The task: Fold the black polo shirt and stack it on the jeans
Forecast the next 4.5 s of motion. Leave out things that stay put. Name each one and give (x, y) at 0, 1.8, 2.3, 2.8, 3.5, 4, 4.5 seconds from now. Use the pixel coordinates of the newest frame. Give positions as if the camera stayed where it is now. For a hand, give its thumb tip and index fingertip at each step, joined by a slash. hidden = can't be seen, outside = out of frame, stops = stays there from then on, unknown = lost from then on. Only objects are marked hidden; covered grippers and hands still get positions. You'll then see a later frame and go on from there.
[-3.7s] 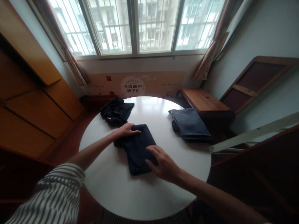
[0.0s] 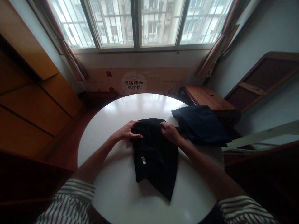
black polo shirt: (154, 152) (142, 145) (143, 149) (138, 142) (144, 148) (137, 131) (137, 131)
left hand: (141, 137)/(140, 122) (136, 128)/(137, 115) (143, 135)/(144, 134) (130, 117)/(137, 120) (121, 135)/(120, 136) (119, 98)/(115, 104) (122, 122)/(119, 126)

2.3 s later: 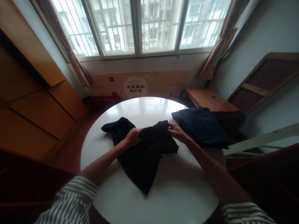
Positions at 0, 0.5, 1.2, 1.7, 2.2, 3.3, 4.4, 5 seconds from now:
black polo shirt: (142, 149) (136, 141) (141, 146) (137, 132) (137, 132) (144, 133) (144, 156) (146, 157)
left hand: (143, 136)/(144, 135) (129, 119)/(137, 122) (121, 136)/(121, 138) (120, 101)/(117, 107) (123, 124)/(120, 129) (118, 153)/(129, 146) (128, 116)/(125, 112) (138, 116)/(131, 118)
right hand: (162, 129)/(161, 129) (158, 151)/(146, 143) (164, 130)/(160, 126) (147, 100)/(151, 103) (148, 166)/(150, 147) (192, 147)/(181, 143) (144, 141)/(142, 132) (144, 141)/(142, 132)

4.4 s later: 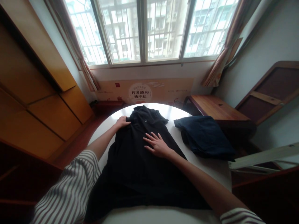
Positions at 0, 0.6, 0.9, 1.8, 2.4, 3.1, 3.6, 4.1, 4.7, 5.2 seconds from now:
black polo shirt: (144, 163) (145, 164) (146, 164) (145, 167) (146, 167) (145, 169) (143, 168) (143, 156) (143, 157) (140, 157)
left hand: (130, 122)/(128, 118) (140, 122)/(133, 124) (142, 123)/(130, 112) (129, 124)/(131, 126) (135, 137)/(134, 138) (123, 142)/(123, 140) (113, 142)/(117, 138) (121, 112)/(122, 108) (112, 133)/(112, 126) (134, 127)/(134, 122)
right hand: (145, 148)/(143, 139) (145, 148)/(144, 139) (147, 145)/(145, 136) (161, 130)/(159, 125) (161, 131)/(160, 125) (158, 139)/(156, 134) (159, 133)/(159, 136) (148, 120)/(148, 116) (177, 162)/(176, 147) (165, 127)/(164, 127)

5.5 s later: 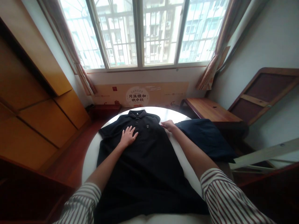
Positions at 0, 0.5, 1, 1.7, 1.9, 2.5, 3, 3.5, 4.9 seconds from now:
black polo shirt: (140, 162) (142, 163) (142, 164) (142, 163) (141, 162) (140, 163) (141, 164) (142, 170) (147, 161)
left hand: (137, 133)/(134, 128) (138, 133)/(135, 128) (138, 133)/(135, 128) (137, 133)/(135, 128) (137, 133)/(135, 128) (123, 220)/(129, 202) outside/(108, 209) (117, 168)/(117, 170) unknown
right hand: (158, 119)/(159, 119) (148, 118)/(149, 119) (164, 117)/(164, 112) (164, 109)/(163, 108) (159, 141)/(156, 137) (196, 205)/(182, 196) (201, 208)/(192, 208) (170, 164)/(169, 165) (141, 128)/(143, 123)

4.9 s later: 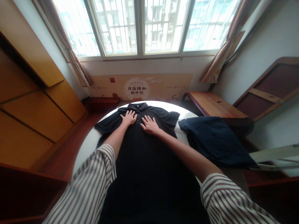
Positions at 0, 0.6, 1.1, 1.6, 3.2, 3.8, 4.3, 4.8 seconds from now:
black polo shirt: (147, 161) (143, 161) (140, 162) (140, 164) (141, 159) (140, 161) (139, 163) (138, 166)

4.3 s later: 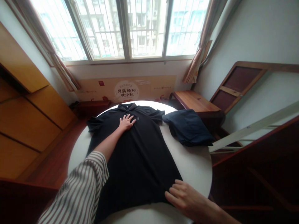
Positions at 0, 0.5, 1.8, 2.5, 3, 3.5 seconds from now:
black polo shirt: (131, 154) (129, 155) (131, 160) (131, 162) (132, 160) (133, 158)
left hand: (135, 120)/(133, 116) (139, 167)/(138, 158) outside/(104, 213) outside unknown
right hand: (170, 194)/(168, 198) (182, 198)/(177, 203) (169, 211)/(158, 207) (185, 214)/(171, 205) (120, 182)/(114, 172) (120, 180)/(113, 169)

